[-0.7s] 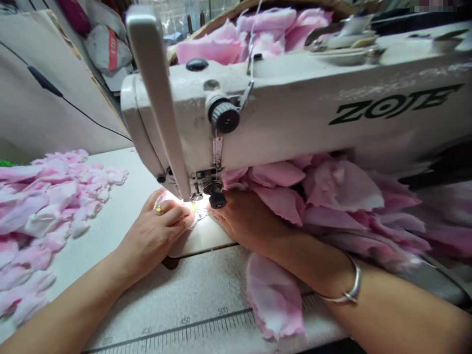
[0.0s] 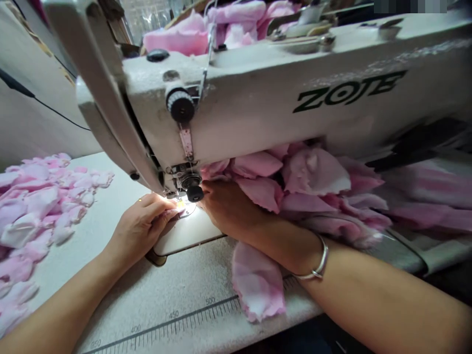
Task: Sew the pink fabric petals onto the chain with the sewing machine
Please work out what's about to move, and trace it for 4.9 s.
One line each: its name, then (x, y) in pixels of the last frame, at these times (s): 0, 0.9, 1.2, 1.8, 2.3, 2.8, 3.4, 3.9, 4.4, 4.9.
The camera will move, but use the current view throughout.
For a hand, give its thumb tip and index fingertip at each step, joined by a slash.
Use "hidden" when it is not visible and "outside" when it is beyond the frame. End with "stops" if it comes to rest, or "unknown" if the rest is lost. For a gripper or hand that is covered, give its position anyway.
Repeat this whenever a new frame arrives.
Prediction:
gathered pink fabric petal: (176, 208) (175, 214) (179, 217) (180, 215) (179, 213) (174, 207) (170, 205) (158, 201) (105, 193) (106, 192)
left hand: (173, 211)/(178, 208) (179, 220)/(181, 212) (184, 227)/(186, 217) (181, 229)/(187, 216) (181, 229)/(185, 221) (180, 223)/(178, 228) (178, 219)/(182, 209) (154, 205)/(162, 205) (95, 183)/(104, 188) (96, 183)/(105, 186)
right hand: (207, 200)/(205, 206) (210, 203)/(207, 208) (210, 204)/(208, 209) (201, 210)/(201, 214) (207, 208)/(208, 218) (210, 201)/(207, 209) (206, 204)/(207, 211) (203, 205)/(200, 208) stops

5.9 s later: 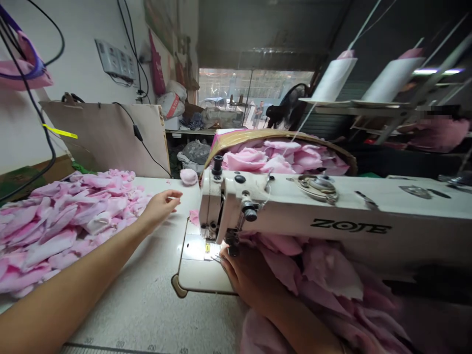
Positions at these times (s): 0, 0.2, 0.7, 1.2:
flat pink fabric petal: (260, 333) (260, 333) (258, 353) (188, 310)
left hand: (181, 200)/(183, 197) (195, 258)/(202, 260) outside (193, 285)/(183, 300)
right hand: (225, 258)/(225, 263) (223, 259)/(225, 264) (223, 263)/(224, 263) (219, 269)/(217, 269)

